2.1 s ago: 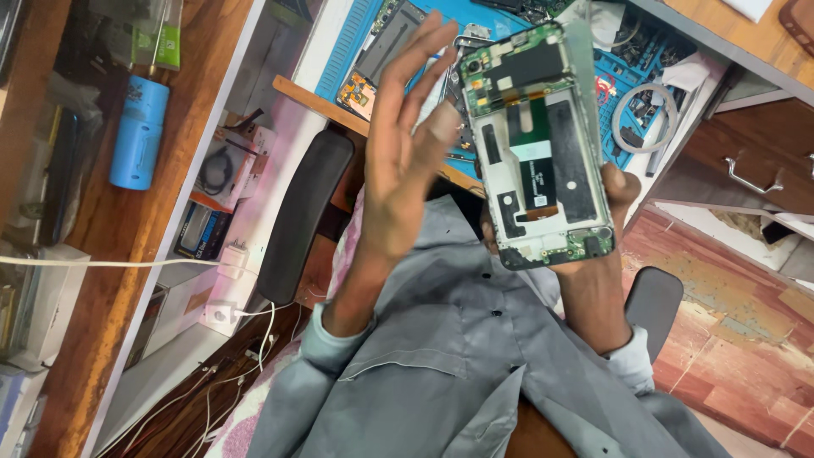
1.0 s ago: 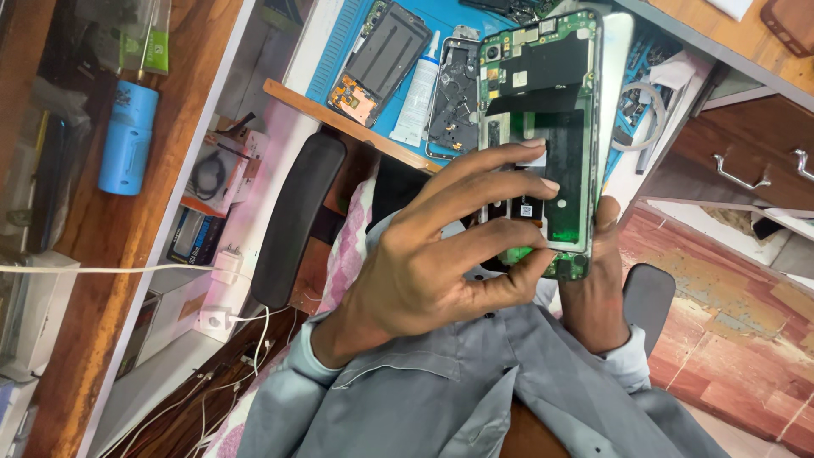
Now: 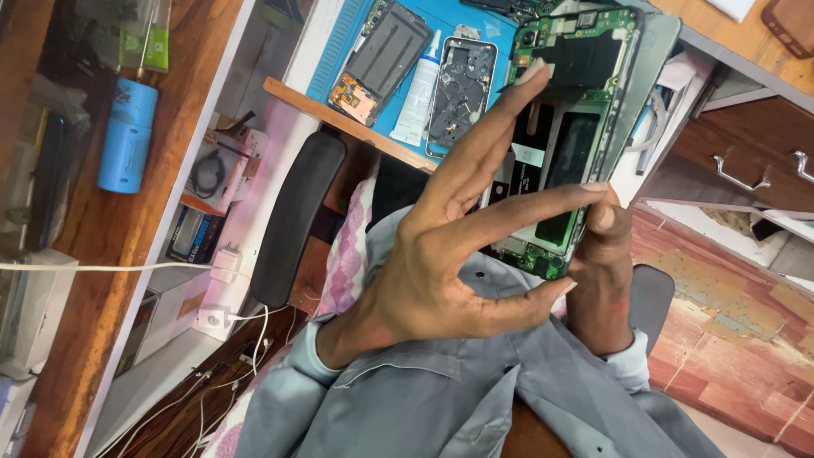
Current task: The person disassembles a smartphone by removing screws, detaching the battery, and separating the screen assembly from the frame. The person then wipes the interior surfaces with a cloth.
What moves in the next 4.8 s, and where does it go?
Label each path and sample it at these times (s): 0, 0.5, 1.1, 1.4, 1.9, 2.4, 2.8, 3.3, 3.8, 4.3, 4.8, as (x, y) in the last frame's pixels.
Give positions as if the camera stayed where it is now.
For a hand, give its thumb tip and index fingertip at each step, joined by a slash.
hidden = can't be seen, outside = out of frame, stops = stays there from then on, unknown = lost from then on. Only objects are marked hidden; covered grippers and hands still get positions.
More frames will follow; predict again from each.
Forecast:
smartphone mid-frame with circuit board: (560, 142) (566, 134) (590, 129) (544, 145) (442, 151) (443, 157) (451, 150) (426, 140) (416, 138) (423, 145) (421, 153)
silver-backed phone display panel: (646, 83) (653, 79) (686, 73) (620, 86) hidden hidden hidden hidden hidden hidden hidden
small metal pry blade: hidden hidden hidden hidden (514, 152) (514, 152) (522, 159) (524, 152) (518, 218) (510, 220) (512, 224)
left hand: (564, 288)/(581, 212) (567, 287)/(557, 235) (560, 277)/(559, 232) (488, 149)/(471, 75) (370, 108)/(467, 75) (376, 115)/(431, 69) (377, 98)/(456, 57) (339, 96)/(451, 52) (326, 117)/(438, 69) (348, 157)/(374, 71) (345, 147)/(374, 65)
right hand: (604, 212)/(557, 183) (634, 196)/(563, 167) (654, 203)/(564, 127) (616, 197)/(562, 133) (525, 166)/(496, 178) (530, 160)/(530, 147) (522, 165)/(526, 156) (531, 163)/(537, 144) (533, 219)/(535, 193) (529, 228)/(538, 202) (531, 226)/(523, 203)

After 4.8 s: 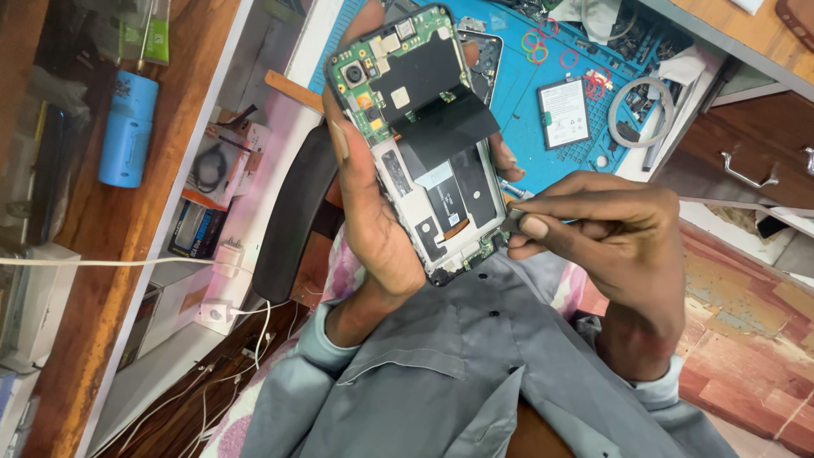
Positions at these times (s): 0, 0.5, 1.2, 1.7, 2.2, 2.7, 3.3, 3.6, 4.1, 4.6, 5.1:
smartphone mid-frame with circuit board: (420, 146) (412, 140) (407, 148) (406, 149) (408, 149) (421, 146) (423, 144) (450, 136) (446, 156) (499, 196) (527, 102)
silver-backed phone display panel: hidden hidden hidden hidden hidden hidden hidden hidden hidden (447, 181) (427, 137)
small metal pry blade: (514, 220) (522, 219) (511, 222) (503, 218) (519, 223) (565, 206) hidden hidden hidden hidden hidden
left hand: (341, 139)/(372, 56) (314, 126)/(399, 48) (318, 170)/(336, 71) (329, 187)/(340, 80) (319, 147)/(379, 61) (316, 126)/(368, 45) (362, 115)/(369, 51) (396, 128)/(400, 45) (366, 152)/(377, 72) (412, 173)/(421, 98) (350, 99)/(379, 23)
right hand: (533, 222)/(525, 198) (534, 221)/(537, 200) (532, 229)/(546, 204) (528, 224)/(530, 202) (535, 224)/(526, 207) (578, 197)/(575, 190) (516, 164)/(515, 129) (468, 272)/(480, 160) (469, 276)/(493, 168) (500, 299)/(541, 206) (525, 242)/(559, 133)

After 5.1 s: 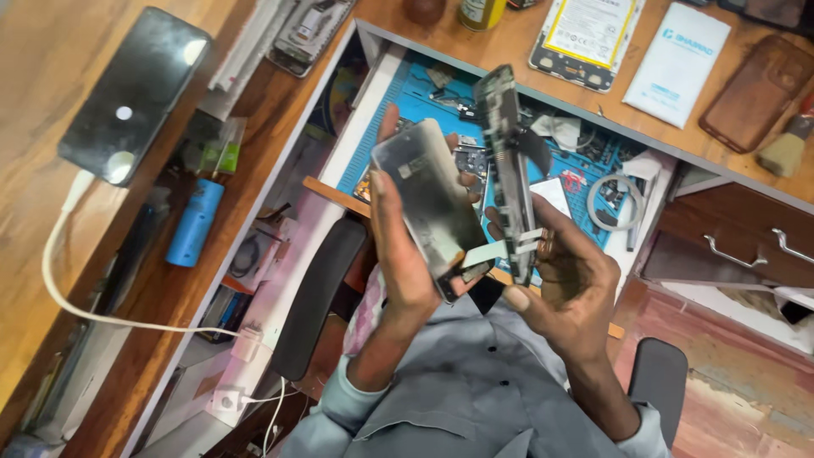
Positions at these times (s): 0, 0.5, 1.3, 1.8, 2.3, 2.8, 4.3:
smartphone mid-frame with circuit board: (509, 176) (713, 139) (600, 174) (586, 176) (574, 170) (561, 173) (565, 174)
silver-backed phone display panel: (430, 204) (427, 199) (488, 200) (511, 215) (518, 207) (503, 217) (516, 230)
left hand: (372, 178)/(394, 119) (358, 149)/(397, 96) (496, 226)/(469, 112) (482, 179)/(506, 116) (495, 170)/(511, 107) (485, 216)/(470, 91) (487, 168)/(530, 139)
right hand: (510, 287)/(537, 198) (725, 269)/(655, 194) (630, 222)/(583, 203) (565, 226)/(598, 190) (543, 220)/(581, 185) (538, 222)/(572, 190) (529, 250)/(533, 232)

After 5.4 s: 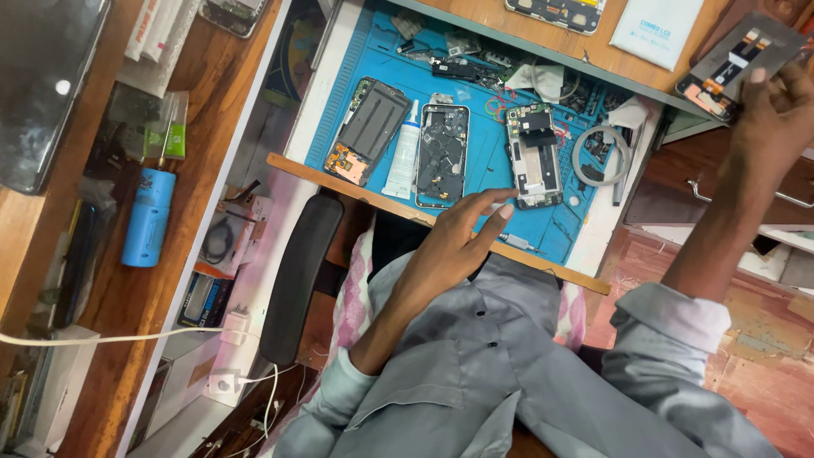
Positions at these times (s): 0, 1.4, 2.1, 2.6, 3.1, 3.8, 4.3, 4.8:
smartphone mid-frame with circuit board: (534, 156) (570, 150) (526, 193) (500, 206) (532, 222) (535, 237) (513, 240) (493, 234)
left hand: (508, 213)/(512, 194) (495, 197)/(493, 184) (483, 181)/(482, 109) (467, 163)/(448, 106) (474, 167)/(483, 121) (504, 189)/(501, 132) (500, 187)/(501, 137) (486, 186)/(490, 139)
right hand: (754, 73)/(770, 54) (593, 176)/(600, 144) (599, 229)/(598, 171) (590, 240)/(528, 198) (578, 296)/(579, 254) (583, 307)/(597, 258) (569, 289)/(584, 267) (553, 272)/(569, 258)

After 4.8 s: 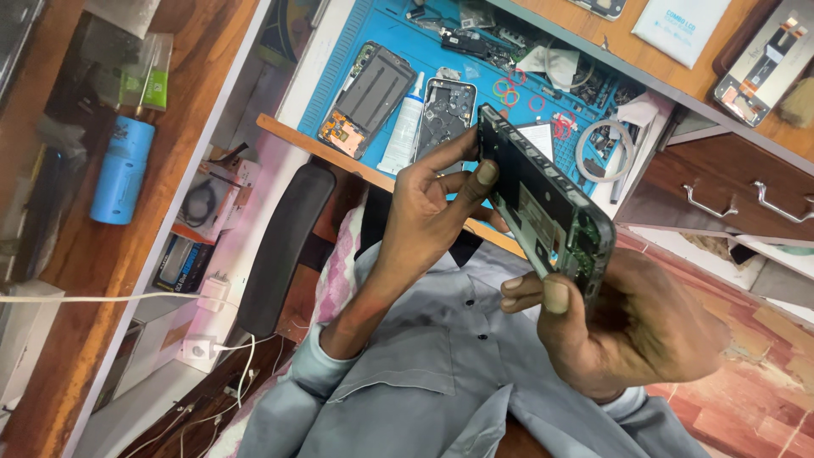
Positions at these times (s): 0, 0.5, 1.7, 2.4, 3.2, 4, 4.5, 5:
smartphone mid-frame with circuit board: (541, 206) (525, 204) (541, 217) (551, 234) (491, 230) (623, 295) (612, 291) (608, 279)
left hand: (493, 170)/(500, 122) (484, 167)/(488, 126) (502, 182)/(503, 148) (505, 192)/(509, 155) (499, 193)/(501, 155) (525, 187)/(531, 152) (517, 184)/(525, 149) (513, 176)/(519, 149)
right hand: (559, 267)/(574, 254) (540, 258)/(556, 253) (589, 328)/(603, 326) (592, 345)/(611, 354) (515, 227)/(526, 138) (547, 240)/(626, 212) (529, 244)/(597, 206) (526, 239)/(584, 203)

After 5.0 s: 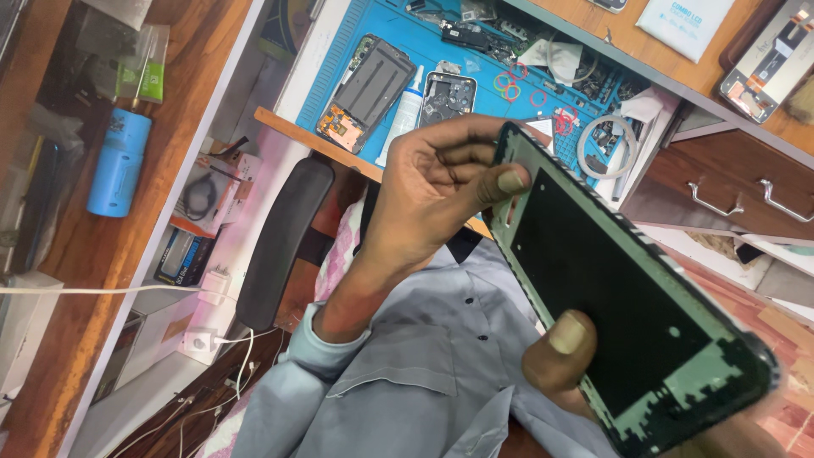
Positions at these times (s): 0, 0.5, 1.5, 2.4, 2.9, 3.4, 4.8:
smartphone mid-frame with circuit board: (610, 282) (531, 208) (530, 237) (530, 183) (573, 263) (593, 268) (549, 223)
left hand: (515, 176)/(522, 148) (486, 201)/(430, 165) (497, 220)/(482, 210) (501, 184)/(464, 127) (534, 201)/(527, 173) (546, 202)/(540, 176) (523, 218)/(479, 191)
right hand: (527, 241)/(587, 204) (534, 211)/(585, 181) (530, 233)/(606, 222) (564, 248)/(609, 186) (568, 369)/(649, 254) (589, 405)/(656, 291) (573, 222)/(624, 214)

